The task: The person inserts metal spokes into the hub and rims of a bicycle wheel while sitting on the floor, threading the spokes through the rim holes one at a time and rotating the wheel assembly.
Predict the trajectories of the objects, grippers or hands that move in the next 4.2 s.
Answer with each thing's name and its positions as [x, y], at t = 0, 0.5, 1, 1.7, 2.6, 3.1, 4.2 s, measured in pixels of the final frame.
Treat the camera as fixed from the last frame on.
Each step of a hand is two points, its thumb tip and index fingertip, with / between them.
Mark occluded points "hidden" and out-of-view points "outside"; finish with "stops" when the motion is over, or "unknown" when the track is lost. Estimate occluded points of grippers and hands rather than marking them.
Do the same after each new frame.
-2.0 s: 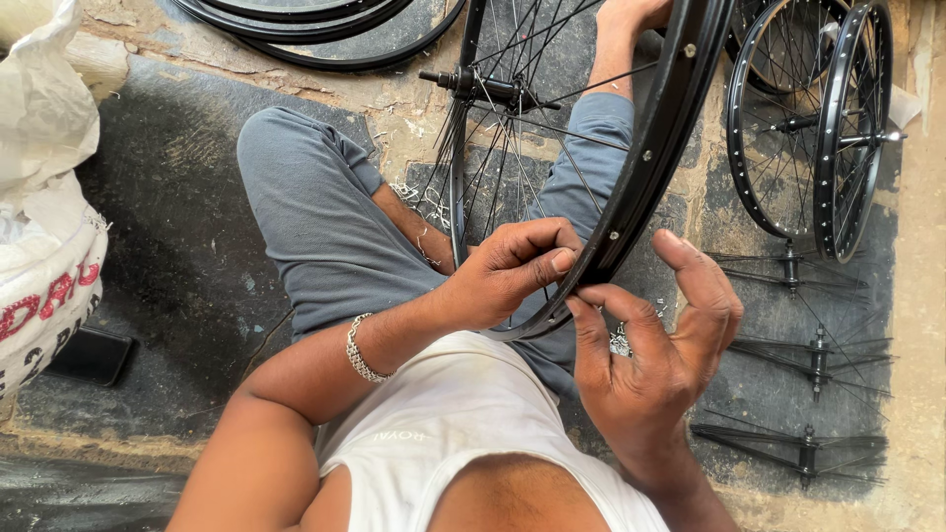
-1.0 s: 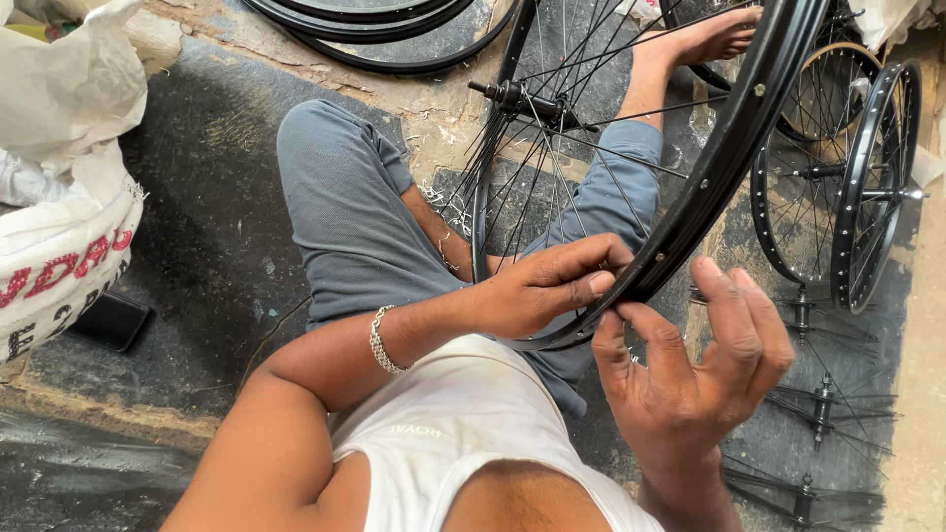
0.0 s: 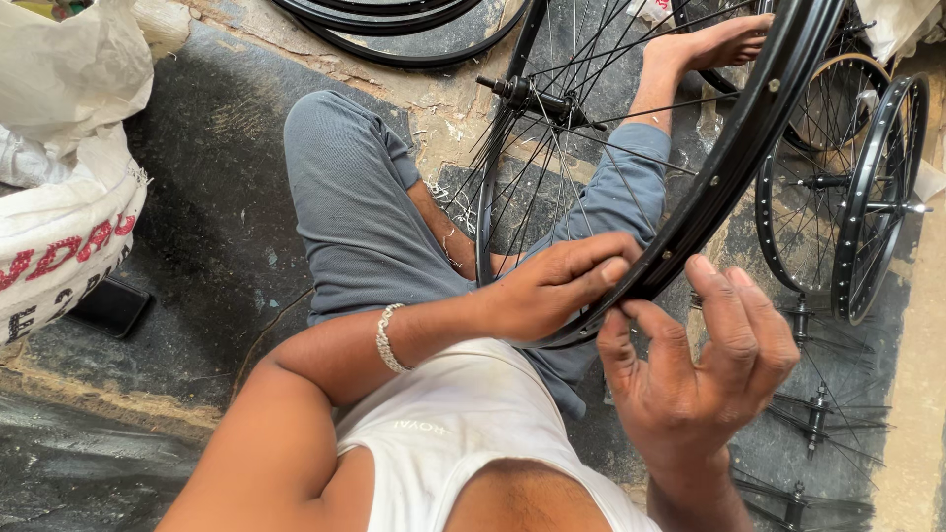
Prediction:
left hand: [628, 269]/[620, 289] [629, 263]/[629, 286] [635, 268]/[642, 280] [640, 272]/[649, 274] [521, 203]/[507, 230] [498, 155]/[503, 139] [500, 117]/[505, 115]
right hand: [613, 302]/[643, 308] [615, 299]/[645, 307] [611, 293]/[648, 298] [523, 328]/[544, 301] [542, 308]/[546, 280] [547, 300]/[539, 285] [570, 283]/[565, 266]

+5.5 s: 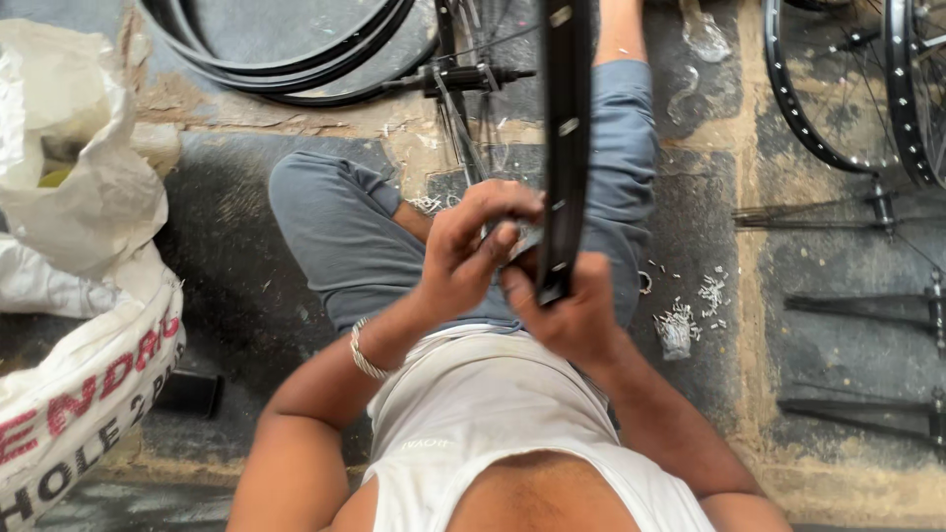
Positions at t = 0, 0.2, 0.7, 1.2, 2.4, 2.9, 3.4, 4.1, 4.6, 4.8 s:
black spoked bicycle wheel: [517, 118] [475, 121] [460, 140] [479, 121] [480, 144] [538, 134] [508, 132] stops
small silver spoke nipple: hidden hidden hidden hidden hidden [673, 280] [641, 255] hidden hidden hidden
left hand: [504, 226]/[522, 212] [478, 239]/[489, 221] [444, 270]/[475, 262] [476, 234]/[512, 228] [585, 255]/[601, 260] [566, 265]/[585, 266] [535, 254]/[554, 258] [537, 263]/[557, 259] [537, 259]/[556, 248] [537, 257]/[562, 245]
right hand: [509, 276]/[514, 281] [477, 304]/[493, 283] [654, 236]/[661, 229] [657, 270]/[656, 266] unknown

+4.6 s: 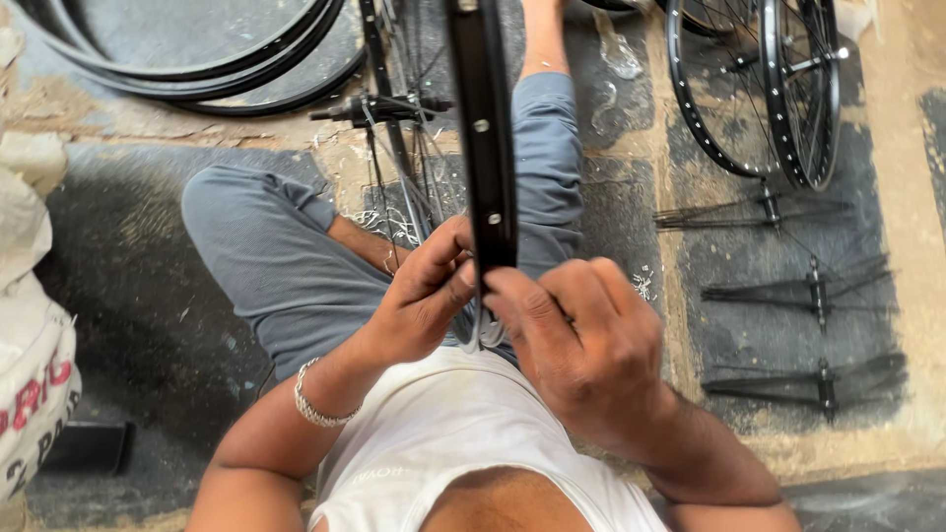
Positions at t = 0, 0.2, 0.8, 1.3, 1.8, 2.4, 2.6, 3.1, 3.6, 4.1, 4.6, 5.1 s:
left hand: [476, 270]/[495, 258] [477, 268]/[501, 255] [480, 261]/[503, 260] [489, 259]/[512, 260] [497, 268]/[517, 268] [496, 275]/[523, 268] [504, 266]/[527, 261] [495, 276]/[516, 274] [489, 281]/[518, 268] [492, 268]/[526, 261] [492, 270]/[524, 261] [488, 264]/[518, 274]
right hand: [497, 296]/[505, 273] [513, 293]/[506, 272] [503, 302]/[514, 269] [507, 300]/[519, 279] [514, 300]/[529, 280] [509, 312]/[521, 286] [510, 307]/[518, 290] [503, 305]/[521, 291] [502, 304]/[518, 289] [502, 305]/[516, 283] [501, 297]/[509, 281] [545, 312]/[542, 300]

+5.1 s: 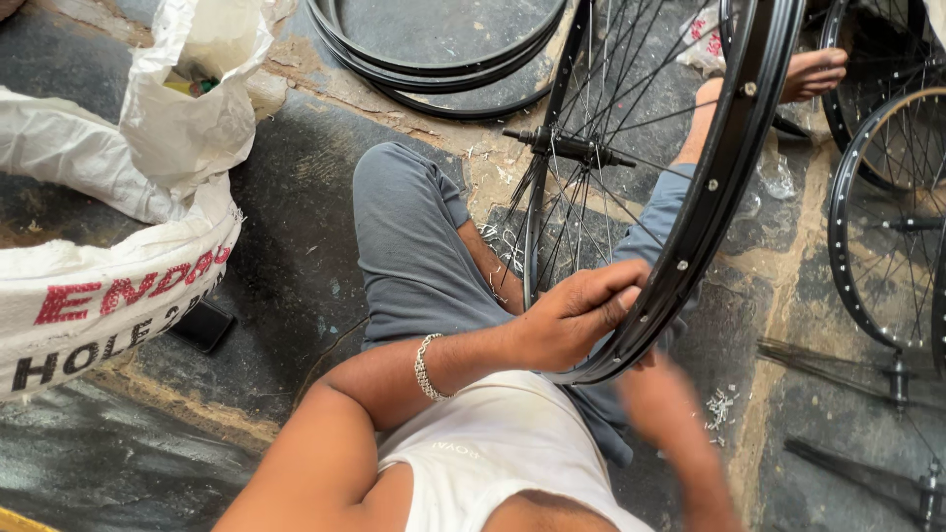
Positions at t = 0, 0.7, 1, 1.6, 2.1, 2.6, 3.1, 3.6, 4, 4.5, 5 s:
black spoked bicycle wheel: [639, 171] [622, 172] [611, 174] [607, 179] [607, 182] [610, 181] [610, 179] [613, 179] [622, 177] stops
small silver spoke nipple: hidden [662, 330] [655, 331] [639, 335] [622, 339] hidden hidden hidden hidden hidden hidden
left hand: [635, 295]/[653, 314] [587, 319]/[577, 277] [580, 324]/[579, 306] [593, 309]/[606, 318] [595, 303]/[605, 311] [597, 303]/[611, 310] [601, 316]/[629, 311] [604, 315]/[632, 316] [611, 311]/[626, 320] [610, 313]/[631, 322] [618, 312]/[643, 316]
right hand: [628, 368]/[628, 356] [662, 339]/[657, 321] [624, 347]/[620, 338] [683, 308]/[689, 298] [623, 342]/[644, 343] [603, 325]/[627, 317] [607, 326]/[621, 321] [611, 330]/[626, 326] [616, 335]/[632, 331] [620, 333]/[635, 335] [624, 329]/[641, 330]

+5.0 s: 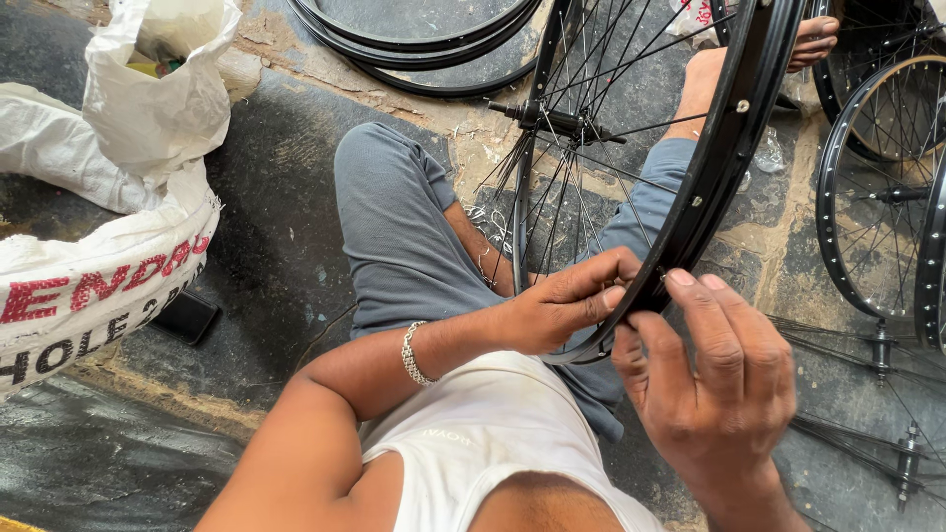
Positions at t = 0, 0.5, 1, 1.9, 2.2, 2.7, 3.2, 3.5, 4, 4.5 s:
black spoked bicycle wheel: [633, 155] [636, 158] [610, 148] [631, 144] [613, 140] [612, 136] [620, 124] [624, 123] [625, 129] [611, 147]
left hand: [621, 294]/[645, 299] [621, 298]/[644, 294] [534, 200]/[518, 157] [523, 156]/[522, 150] [523, 146]/[509, 146] [524, 126]/[508, 132] [528, 114]/[519, 114] [529, 112]/[522, 110] [539, 122]/[528, 112] [542, 196]/[510, 179]
right hand: [629, 312]/[646, 314] [700, 328]/[716, 328] [660, 380]/[661, 375] [653, 370]/[658, 372] [679, 379]/[678, 380] [685, 385]/[682, 380] [666, 383]/[671, 366] [698, 334]/[700, 321] [600, 328]/[586, 286] [572, 337]/[559, 316]

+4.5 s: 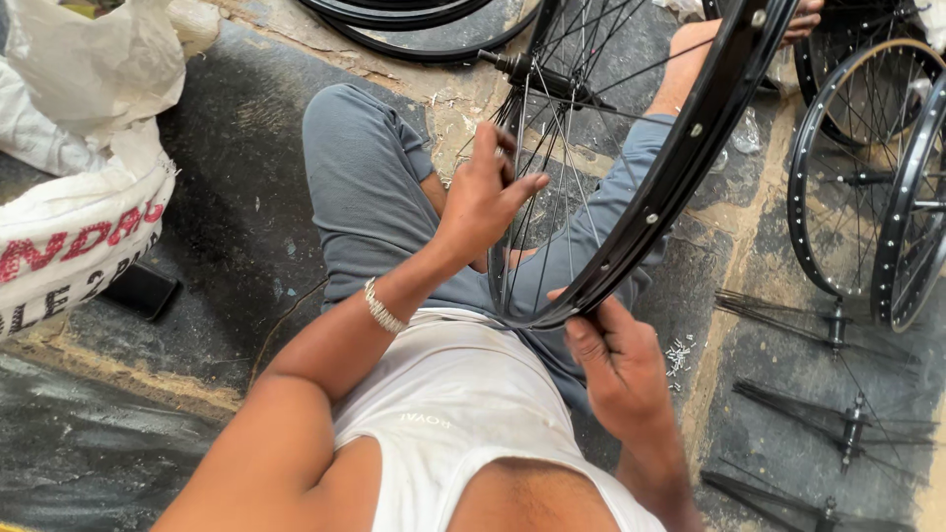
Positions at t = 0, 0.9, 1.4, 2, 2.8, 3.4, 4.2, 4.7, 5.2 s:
black spoked bicycle wheel: [618, 126] [602, 139] [605, 145] [612, 144] [611, 166] [605, 170] [612, 190] stops
left hand: [539, 178]/[506, 158] [591, 279]/[602, 279] [593, 289]/[597, 295] [599, 294]/[603, 301] [601, 290]/[609, 288] [601, 291]/[604, 294] [617, 268]/[629, 275] [615, 268]/[625, 275] [615, 272]/[620, 280]
right hand: [571, 323]/[558, 302] [644, 298]/[620, 276] [661, 302]/[650, 297] [629, 281]/[658, 263] [624, 300]/[643, 282] [574, 337]/[586, 297] [591, 320]/[602, 293] [547, 329]/[572, 302] [575, 338]/[585, 313]

